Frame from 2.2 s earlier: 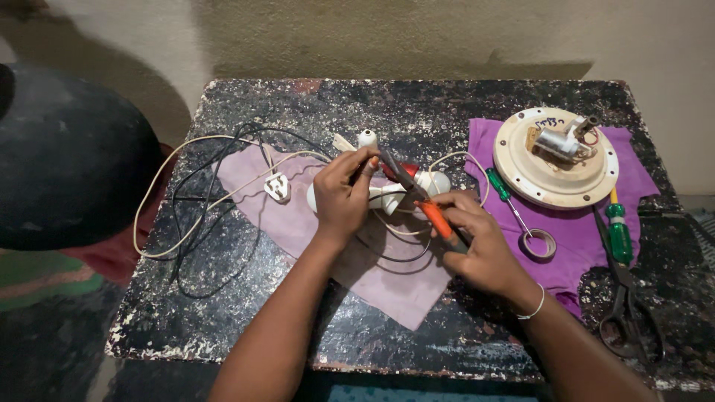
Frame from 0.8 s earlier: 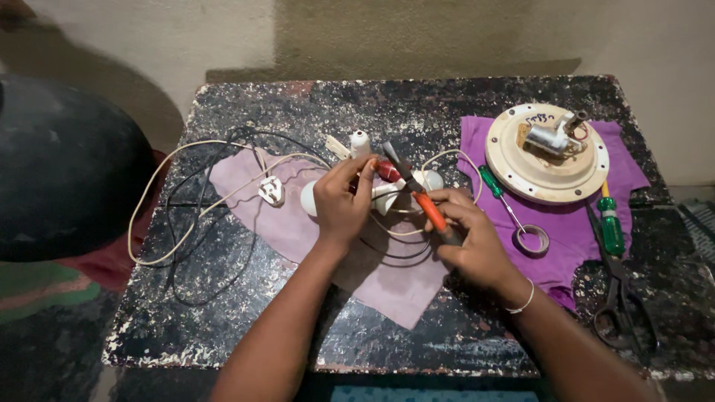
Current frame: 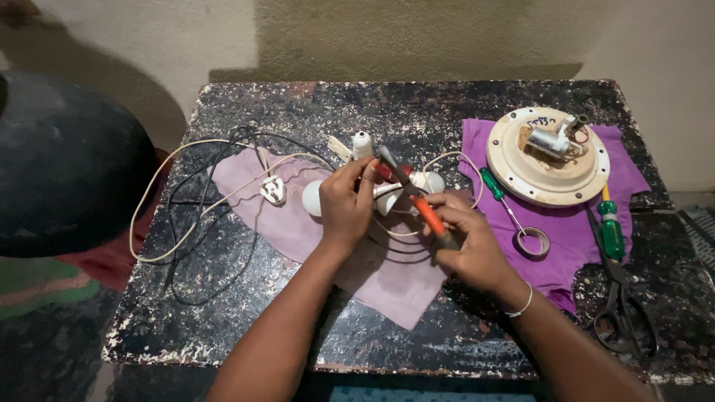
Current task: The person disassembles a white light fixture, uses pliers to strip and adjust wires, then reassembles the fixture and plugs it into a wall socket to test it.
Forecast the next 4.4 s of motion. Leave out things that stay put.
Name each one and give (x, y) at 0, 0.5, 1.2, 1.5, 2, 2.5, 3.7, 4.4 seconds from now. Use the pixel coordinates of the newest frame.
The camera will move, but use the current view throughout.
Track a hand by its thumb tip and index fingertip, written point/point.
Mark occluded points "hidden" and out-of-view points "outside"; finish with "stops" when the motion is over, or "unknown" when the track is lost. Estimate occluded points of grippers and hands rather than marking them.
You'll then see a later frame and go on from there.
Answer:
left hand: (374, 164)/(374, 157) (373, 165)/(375, 155) (386, 170)/(388, 166) (365, 162)/(367, 148) stops
right hand: (439, 256)/(430, 234) (438, 257)/(432, 238) (442, 251)/(431, 234) (444, 253)/(428, 234) (439, 253)/(428, 237) (441, 255)/(434, 235) (438, 256)/(430, 234) (441, 249)/(433, 220)

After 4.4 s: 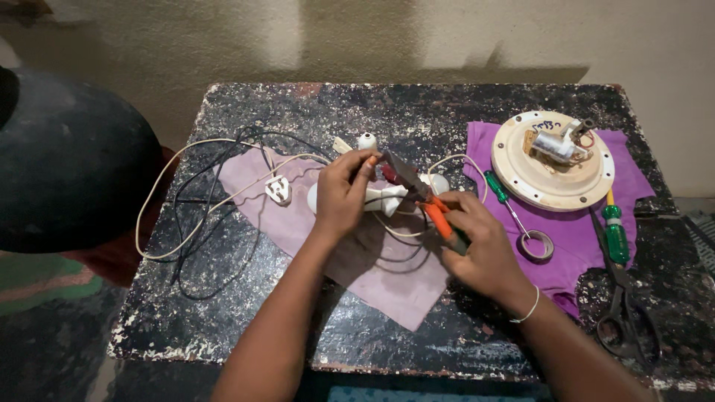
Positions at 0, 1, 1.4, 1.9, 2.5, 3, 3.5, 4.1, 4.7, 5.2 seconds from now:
orange-handled pliers: (427, 202) (423, 211) (420, 210) (416, 200) (420, 198) (420, 205) (418, 206) (416, 192) (413, 201) (418, 196)
black wire: (395, 260) (382, 270) (388, 268) (399, 252) (401, 251) (395, 252) (397, 253) (399, 246) stops
left hand: (373, 159)/(376, 153) (370, 165)/(376, 155) (375, 173)/(380, 153) (382, 167)/(385, 153) (376, 156)/(385, 154) (363, 155)/(382, 152) (377, 165)/(383, 155) (370, 154)/(383, 139) (371, 152)/(382, 140) (374, 158)/(379, 145)
right hand: (446, 251)/(439, 221) (491, 257)/(454, 240) (479, 253)/(427, 237) (451, 231)/(421, 203) (435, 229)/(430, 196) (456, 232)/(425, 210) (454, 258)/(410, 215) (467, 245)/(420, 206) (467, 262)/(412, 206) (475, 255)/(414, 203)

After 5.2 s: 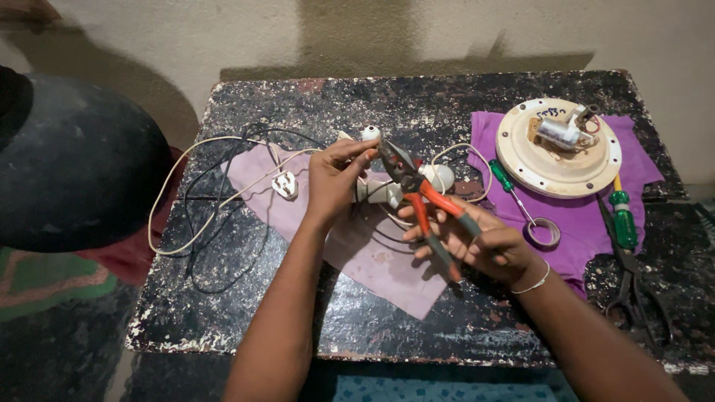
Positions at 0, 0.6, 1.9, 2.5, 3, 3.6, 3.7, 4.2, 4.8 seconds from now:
black wire: (398, 241) (388, 256) (390, 258) (382, 257) (387, 254) (390, 255) stops
right hand: (476, 247)/(414, 197) (484, 256)/(416, 212) (462, 252)/(423, 202) (468, 255)/(424, 202) (459, 253)/(426, 204) (454, 252)/(428, 217) (453, 254)/(427, 218) stops

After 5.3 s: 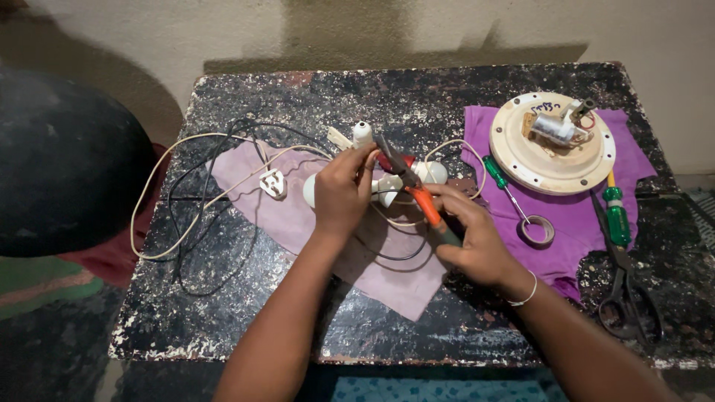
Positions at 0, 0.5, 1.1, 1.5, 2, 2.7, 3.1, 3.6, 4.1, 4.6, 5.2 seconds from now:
black wire: (395, 259) (387, 254) (381, 254) (385, 250) (389, 248) (388, 240) (393, 254) (385, 253) (380, 258) (368, 256) (365, 257)
left hand: (376, 154)/(375, 146) (373, 155)/(375, 147) (368, 155)/(369, 148) (375, 155)/(374, 143) (367, 162)/(373, 141) (358, 149)/(358, 135) (363, 150)/(365, 143) (365, 150)/(367, 136) (363, 156)/(370, 143) (357, 155)/(362, 148) (357, 156)/(360, 150)
right hand: (441, 250)/(426, 214) (446, 238)/(430, 202) (457, 253)/(416, 209) (443, 241)/(423, 201) (435, 241)/(425, 210) (440, 240)/(431, 213) (439, 241)/(427, 215) (451, 249)/(422, 206) (461, 252)/(420, 216) stops

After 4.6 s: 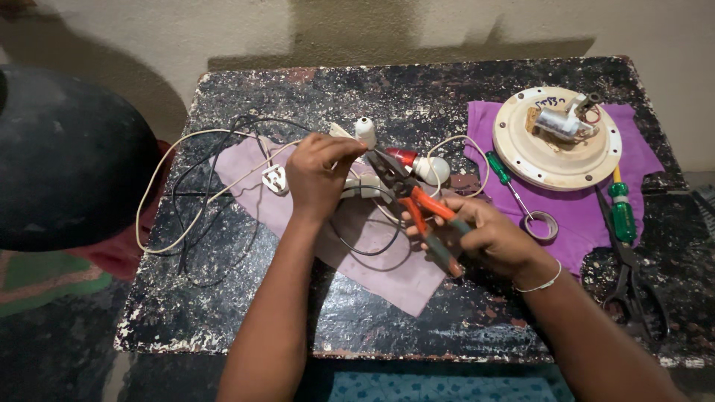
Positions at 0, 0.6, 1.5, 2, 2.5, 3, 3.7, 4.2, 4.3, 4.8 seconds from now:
orange-handled pliers: (411, 195) (412, 198) (414, 196) (413, 195) (412, 198) (449, 183) (425, 189) stops
black wire: (369, 254) (366, 254) (378, 249) (375, 251) (359, 247) (361, 238) (400, 248) stops
left hand: (359, 151)/(363, 144) (358, 152)/(361, 147) (363, 148)/(360, 136) (357, 147)/(365, 135) (352, 150)/(361, 142) (335, 136)/(334, 122) (368, 149)/(368, 136) (373, 149)/(372, 140) stops
right hand: (462, 252)/(417, 209) (466, 252)/(416, 211) (468, 257)/(415, 217) (470, 257)/(414, 219) (471, 258)/(421, 223) (494, 257)/(446, 207) (459, 251)/(429, 208) (454, 251)/(427, 206) stops

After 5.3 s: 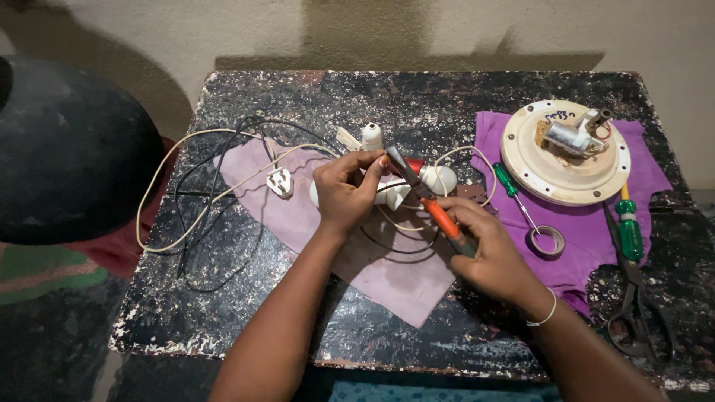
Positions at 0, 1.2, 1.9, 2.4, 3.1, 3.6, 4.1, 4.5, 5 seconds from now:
left hand: (382, 157)/(382, 151) (380, 159)/(384, 151) (381, 160)/(385, 146) (381, 158)/(385, 147) (375, 162)/(385, 143) (368, 149)/(372, 140) (372, 151)/(379, 142) (371, 153)/(379, 146) (366, 153)/(375, 146)
right hand: (458, 259)/(440, 227) (461, 263)/(428, 220) (462, 260)/(435, 219) (466, 264)/(431, 223) (466, 262)/(431, 226) (465, 259)/(433, 214) (468, 265)/(429, 221) (474, 268)/(422, 224) (477, 267)/(426, 218)

